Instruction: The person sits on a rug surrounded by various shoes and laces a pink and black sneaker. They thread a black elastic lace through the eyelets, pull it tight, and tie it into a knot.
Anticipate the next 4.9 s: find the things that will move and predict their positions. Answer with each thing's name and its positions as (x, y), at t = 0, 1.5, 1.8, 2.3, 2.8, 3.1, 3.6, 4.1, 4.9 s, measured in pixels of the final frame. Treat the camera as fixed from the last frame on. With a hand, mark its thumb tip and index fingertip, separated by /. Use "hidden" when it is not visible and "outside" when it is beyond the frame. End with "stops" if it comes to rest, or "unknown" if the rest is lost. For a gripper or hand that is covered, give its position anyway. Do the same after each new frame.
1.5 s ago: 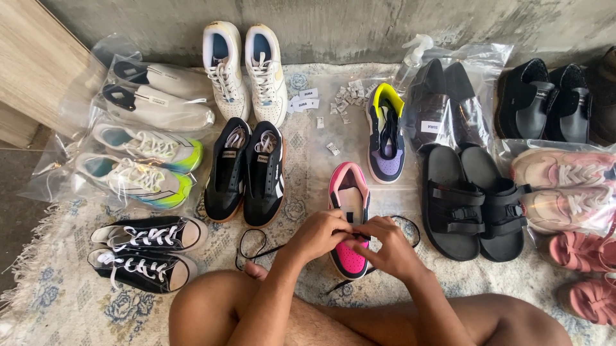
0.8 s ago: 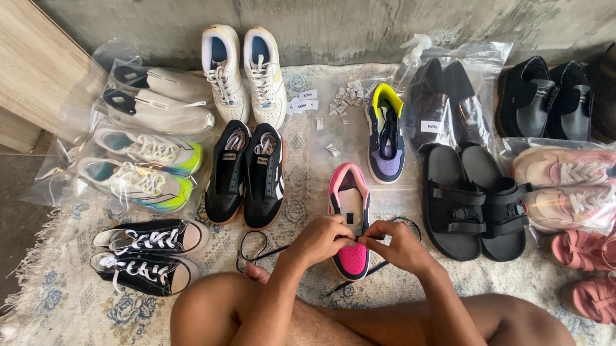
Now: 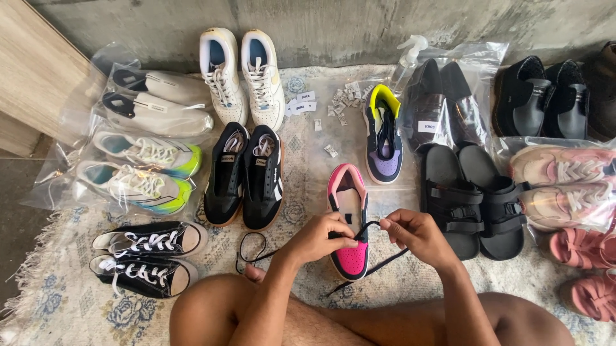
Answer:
black shoelace: (360, 235) (354, 227) (355, 239) (362, 248) (365, 251) (360, 246) (367, 231) (367, 231) (365, 238)
left hand: (354, 247)/(352, 243) (315, 217)/(323, 239) (321, 236)/(328, 246) (359, 261)/(352, 265) (346, 276)/(363, 260) (376, 253)/(384, 226) (366, 231)/(367, 230) (370, 221)/(365, 226) (360, 232)/(360, 230)
right hand: (386, 224)/(384, 232) (398, 236)/(394, 244) (403, 240)/(401, 247) (373, 249)/(377, 259) (374, 248)/(381, 256) (372, 257)/(382, 263) (381, 250)/(384, 263) (375, 218)/(367, 228) (392, 231)/(387, 229)

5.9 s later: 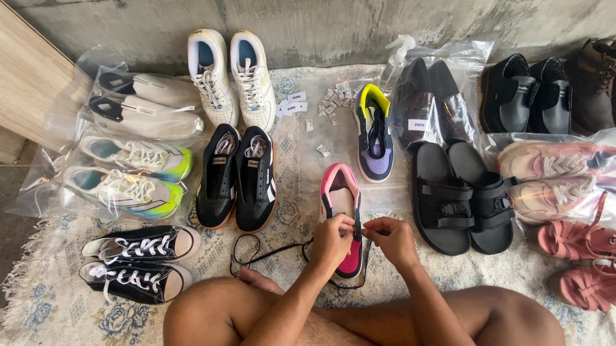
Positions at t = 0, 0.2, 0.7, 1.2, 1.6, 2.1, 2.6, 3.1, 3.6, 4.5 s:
black shoelace: (357, 236) (357, 236) (355, 236) (352, 235) (342, 228) (336, 224) (336, 225) (337, 228) (340, 231) (352, 238)
left hand: (349, 237)/(355, 225) (351, 235)/(354, 226) (349, 233)/(354, 225) (336, 230)/(346, 226) (292, 213)/(303, 205) (259, 200)/(266, 194) (250, 203)/(257, 194) (257, 217)/(257, 209) (257, 211)/(256, 217) (346, 227)/(340, 224)
right hand: (365, 235)/(365, 228) (364, 236)/(365, 226) (360, 236)/(358, 232) (354, 239)/(363, 234) (353, 240)/(363, 237) (358, 258)/(360, 261) (364, 260)/(353, 260) (361, 252)/(356, 250) (423, 224)/(401, 213) (425, 220)/(398, 210)

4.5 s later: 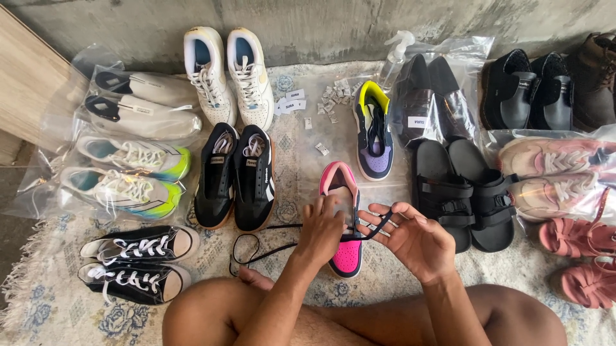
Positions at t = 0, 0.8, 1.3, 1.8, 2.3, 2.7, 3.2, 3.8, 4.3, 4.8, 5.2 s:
left hand: (345, 225)/(338, 222) (323, 210)/(318, 214) (296, 202)/(297, 207) (336, 218)/(327, 208) (344, 224)/(336, 223) (334, 219)/(330, 216) (311, 208)/(311, 211) (342, 220)/(341, 213) (339, 221)/(337, 218) (330, 212)/(328, 215) (322, 211)/(323, 211)
right hand: (423, 218)/(396, 209) (399, 219)/(377, 213) (395, 218)/(374, 211) (394, 219)/(373, 211) (393, 217)/(372, 211) (389, 218)/(370, 212) (381, 220)/(366, 215) (378, 222)/(364, 216) (376, 223)/(363, 218) (373, 224)/(365, 224) (371, 224)/(366, 225)

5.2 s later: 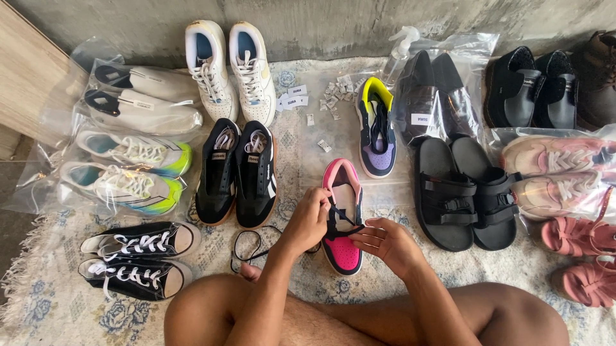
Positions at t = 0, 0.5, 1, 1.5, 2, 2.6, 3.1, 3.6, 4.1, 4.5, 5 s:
left hand: (324, 208)/(325, 208) (335, 223)/(325, 218) (350, 226)/(343, 220) (343, 222)/(340, 221) (349, 227)/(342, 225) (344, 224)/(342, 225) (332, 216)/(326, 219) (333, 224)/(328, 223) (328, 225)/(324, 224) (330, 228)/(327, 227) (322, 233)/(318, 234)
right hand: (373, 222)/(368, 223) (370, 225)/(367, 225) (365, 231)/(364, 225) (364, 230)/(368, 225) (359, 233)/(363, 224) (360, 233)/(364, 225) (357, 236)/(361, 226) (359, 243)/(351, 229) (356, 243)/(352, 231) (358, 243)/(352, 230) (357, 244)/(350, 217)

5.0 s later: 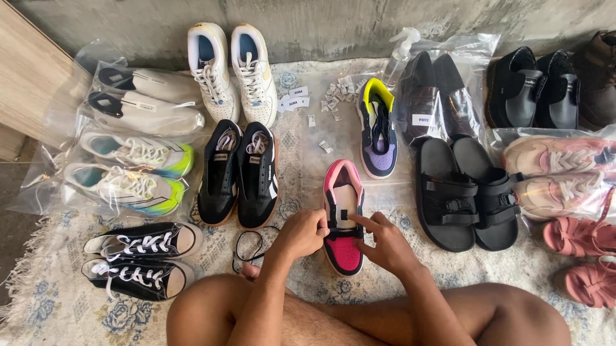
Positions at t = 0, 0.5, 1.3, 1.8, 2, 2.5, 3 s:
left hand: (324, 234)/(319, 234) (321, 236)/(320, 240) (334, 229)/(329, 233) (360, 248)/(358, 255) (360, 266)/(366, 270) (338, 237)/(326, 237) (335, 239)/(335, 240)
right hand: (358, 244)/(352, 218) (357, 245)/(351, 219) (355, 246)/(349, 219) (373, 230)/(359, 216) (365, 239)/(360, 226) (352, 237)/(359, 245) (350, 251)/(359, 244)

